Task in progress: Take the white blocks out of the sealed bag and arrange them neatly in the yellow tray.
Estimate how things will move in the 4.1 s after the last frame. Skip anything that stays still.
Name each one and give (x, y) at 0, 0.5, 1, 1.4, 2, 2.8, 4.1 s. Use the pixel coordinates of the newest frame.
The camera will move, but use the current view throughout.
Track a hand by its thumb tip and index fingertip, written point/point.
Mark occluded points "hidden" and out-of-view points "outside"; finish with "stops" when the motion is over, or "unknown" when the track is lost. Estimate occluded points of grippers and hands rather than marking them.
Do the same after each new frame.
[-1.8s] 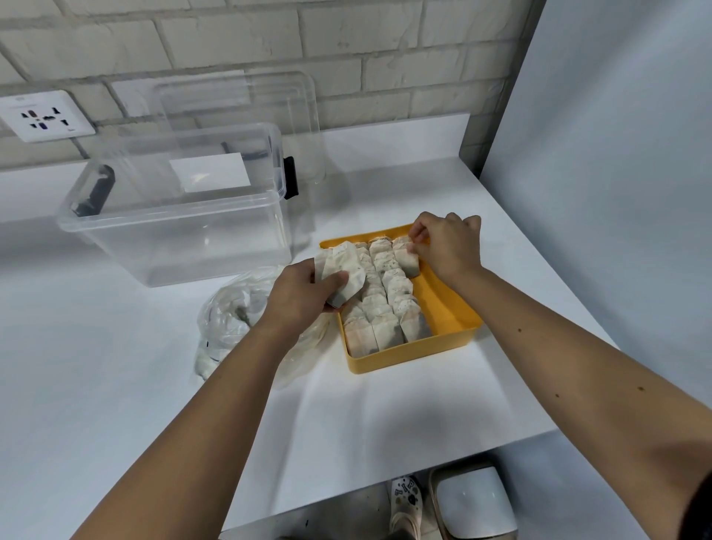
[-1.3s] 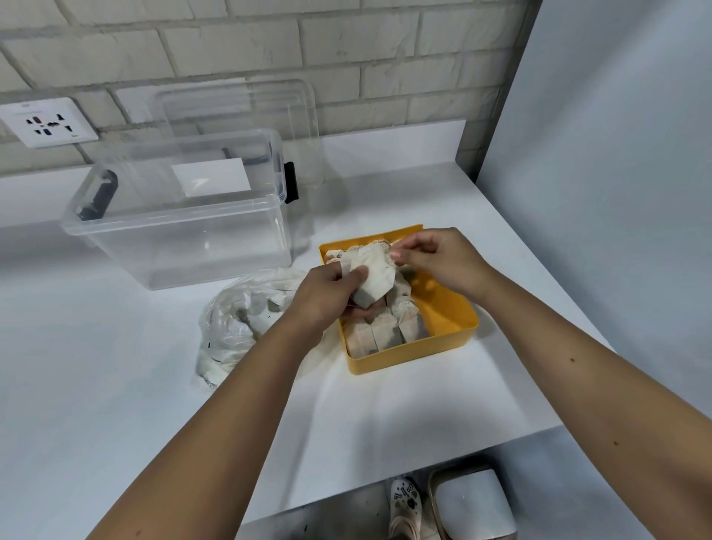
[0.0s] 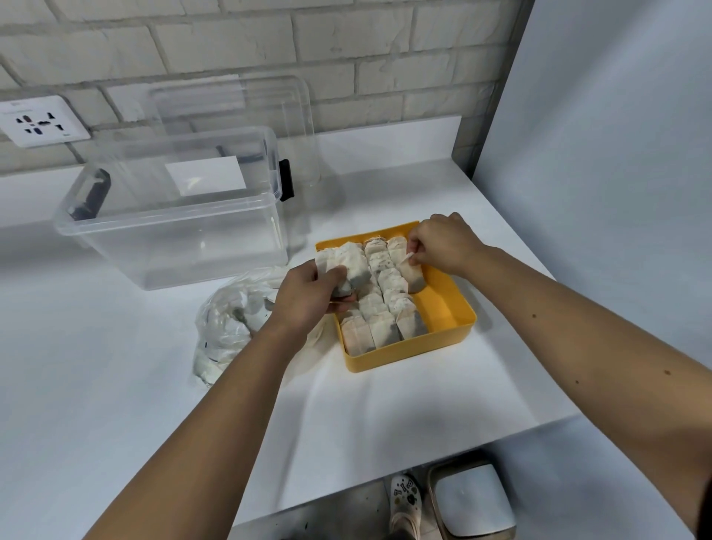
white sachet block: (412, 272) (406, 261) (401, 256) (401, 256) (401, 256) hidden hidden
white sachet block: hidden hidden (379, 254) (420, 270) (408, 265) (410, 271) hidden
white sachet block: hidden hidden hidden hidden hidden (392, 243) (410, 267)
left hand: (342, 269)/(341, 279) (342, 272)/(342, 280) (345, 271)/(354, 278) (331, 269)/(340, 272) (335, 272)/(341, 275) (355, 256)/(357, 268) (353, 267)/(356, 276)
right hand: (409, 255)/(412, 252) (406, 247)/(409, 235) (379, 249)/(381, 242) (419, 260)/(424, 256) (401, 253)/(406, 248) (396, 232)/(403, 227) (404, 255)/(412, 246)

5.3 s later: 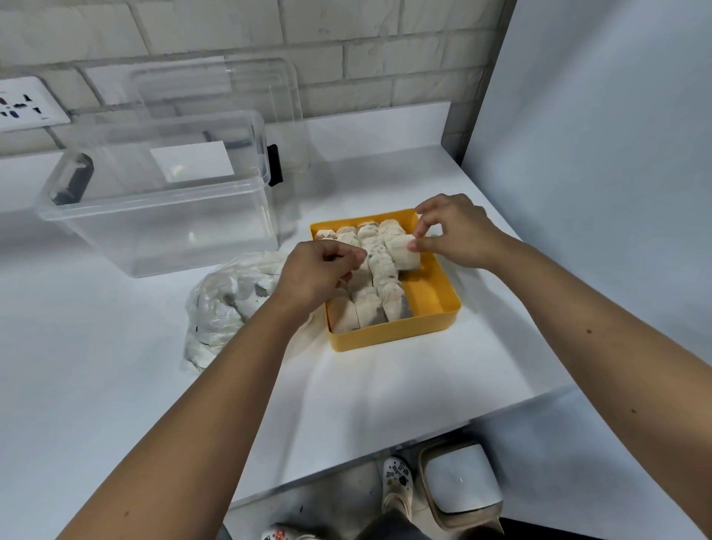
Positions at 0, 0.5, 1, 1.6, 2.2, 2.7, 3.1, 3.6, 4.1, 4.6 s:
bunch of white sachet blocks: hidden hidden hidden hidden hidden (238, 289) (250, 279) (241, 256) (228, 280) (228, 276)
left hand: (361, 254)/(364, 254) (322, 255)/(328, 255) (281, 255)/(286, 254) (239, 303)/(242, 283) (231, 311)/(236, 278) (245, 303)/(243, 270) (244, 273)/(246, 284) (222, 262)/(237, 269) (218, 284)/(224, 285) (215, 281)/(222, 274)
right hand: (406, 243)/(413, 239) (403, 251)/(411, 246) (347, 249)/(350, 236) (279, 294)/(268, 299) (270, 279)/(278, 269) (265, 273)/(264, 276) (260, 267)/(263, 269) (247, 246)/(247, 247) (283, 282)/(285, 281) (261, 250)/(263, 255)

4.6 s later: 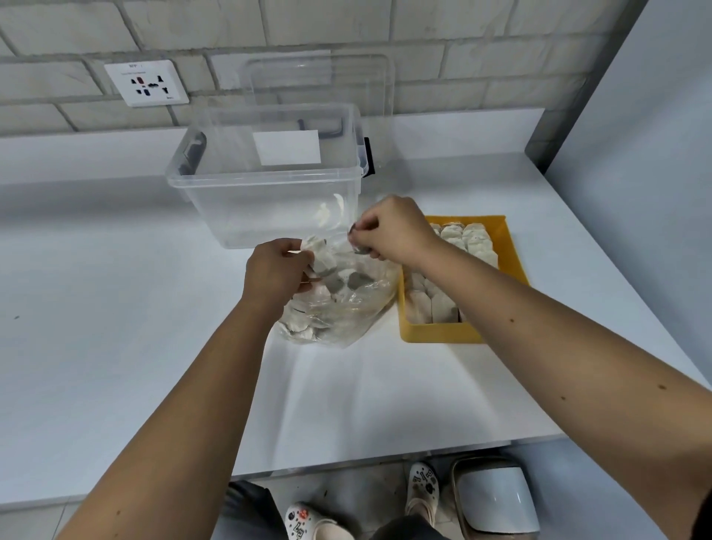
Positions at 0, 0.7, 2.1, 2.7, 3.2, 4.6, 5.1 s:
bunch of white sachet blocks: (319, 257) (326, 254) (415, 251) (418, 255) (431, 257) (423, 263) (429, 263)
white sachet block: hidden hidden (465, 237) (491, 282) (490, 277) hidden hidden
left hand: (307, 260)/(315, 254) (317, 254)/(314, 254) (411, 243)/(409, 250) (414, 248)/(412, 253) (429, 252)/(423, 254) (423, 256)/(423, 261) (426, 251)/(429, 255)
right hand: (353, 237)/(354, 241) (357, 257)/(357, 265) (467, 233)/(471, 230) (492, 262)/(495, 258) (487, 248)/(486, 231) (486, 267)/(496, 264) (457, 251)/(456, 250)

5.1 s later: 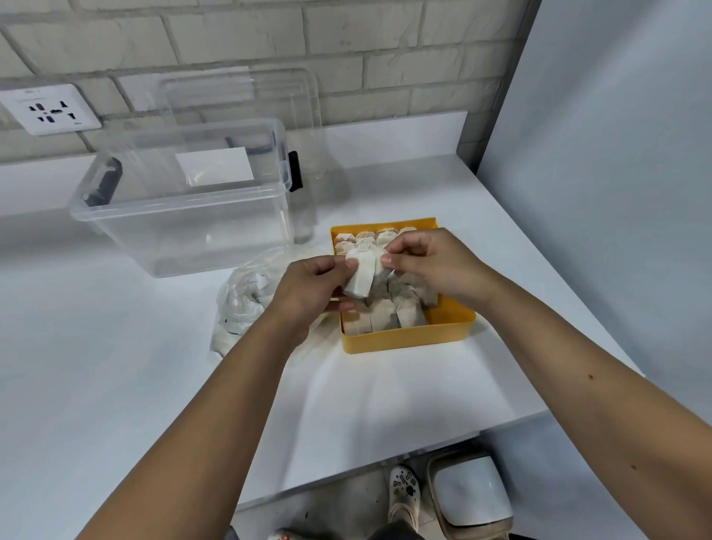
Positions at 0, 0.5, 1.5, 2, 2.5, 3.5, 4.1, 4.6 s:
bunch of white sachet blocks: (358, 273) (356, 273) (357, 274) (382, 278) (376, 281) (370, 275) (378, 275) (436, 300)
white sachet block: (378, 265) (399, 246) (429, 247) (404, 253) (393, 268) (433, 301) (429, 298) hidden
left hand: (353, 262)/(359, 265) (351, 266)/(357, 268) (350, 267)/(355, 269) (375, 264)/(376, 271) (371, 259)/(376, 263) (367, 258)/(369, 261) (370, 267)/(372, 273) (358, 266)/(367, 266)
right hand: (383, 259)/(382, 257) (410, 254)/(397, 238) (427, 243)/(416, 245) (405, 252)/(407, 250) (394, 270)/(402, 265) (429, 290)/(437, 292) (407, 263)/(412, 246) (434, 288)/(438, 285)

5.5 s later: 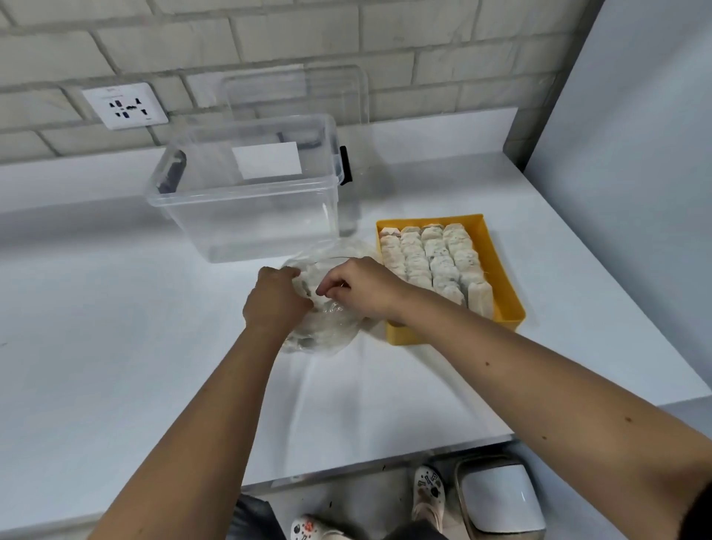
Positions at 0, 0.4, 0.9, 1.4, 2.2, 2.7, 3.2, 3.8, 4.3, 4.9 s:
clear plastic bag: (327, 298) (324, 281) (318, 274) (320, 280) stops
bunch of white sachet blocks: hidden hidden (302, 280) (320, 271) (329, 236) (320, 248) (322, 254) (406, 259) (414, 273) (431, 274)
white sachet block: hidden hidden hidden hidden hidden (339, 250) (357, 240) (488, 294) (485, 306) (493, 304)
left hand: (313, 302)/(299, 271) (317, 279)/(293, 240) (298, 280)/(277, 233) (301, 279)/(273, 233) (341, 249)/(306, 221) (323, 249)/(327, 263) (322, 255)/(325, 262) (396, 251)/(398, 267) (403, 264)/(404, 278) (434, 270)/(428, 275)
right hand: (330, 289)/(317, 290) (333, 292)/(319, 299) (299, 295)/(296, 264) (311, 286)/(303, 267) (341, 224)/(336, 236) (339, 250)/(342, 232) (365, 239)/(366, 249) (483, 282)/(483, 280) (474, 301)/(477, 294) (439, 272)/(450, 265)

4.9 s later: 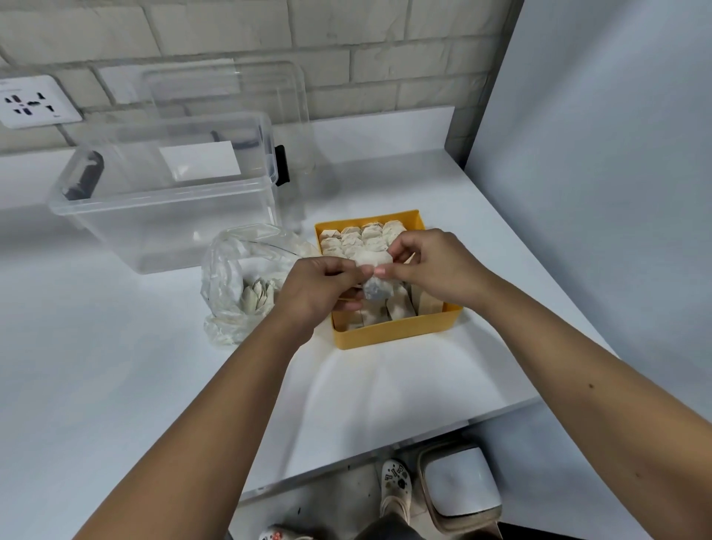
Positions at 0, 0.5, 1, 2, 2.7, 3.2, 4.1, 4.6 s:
bunch of white sachet blocks: (368, 274) (345, 265) (356, 276) (352, 273) (383, 263) (402, 306) (406, 309) (418, 308)
white sachet block: (379, 275) (428, 295) (427, 293) (424, 300) (425, 300) (428, 298) (435, 303) (433, 303)
left hand: (370, 270)/(365, 275) (341, 262)/(338, 270) (353, 273)/(348, 283) (348, 268)/(342, 279) (378, 262)/(377, 267) (403, 284)/(398, 283) (420, 281)/(405, 288) (418, 282)/(413, 285)
right hand: (375, 272)/(386, 264) (428, 299)/(437, 291) (426, 291)/(433, 289) (435, 296)/(443, 295) (389, 260)/(389, 238) (433, 296)/(438, 294) (438, 298)/(438, 294) (431, 302)/(431, 292)

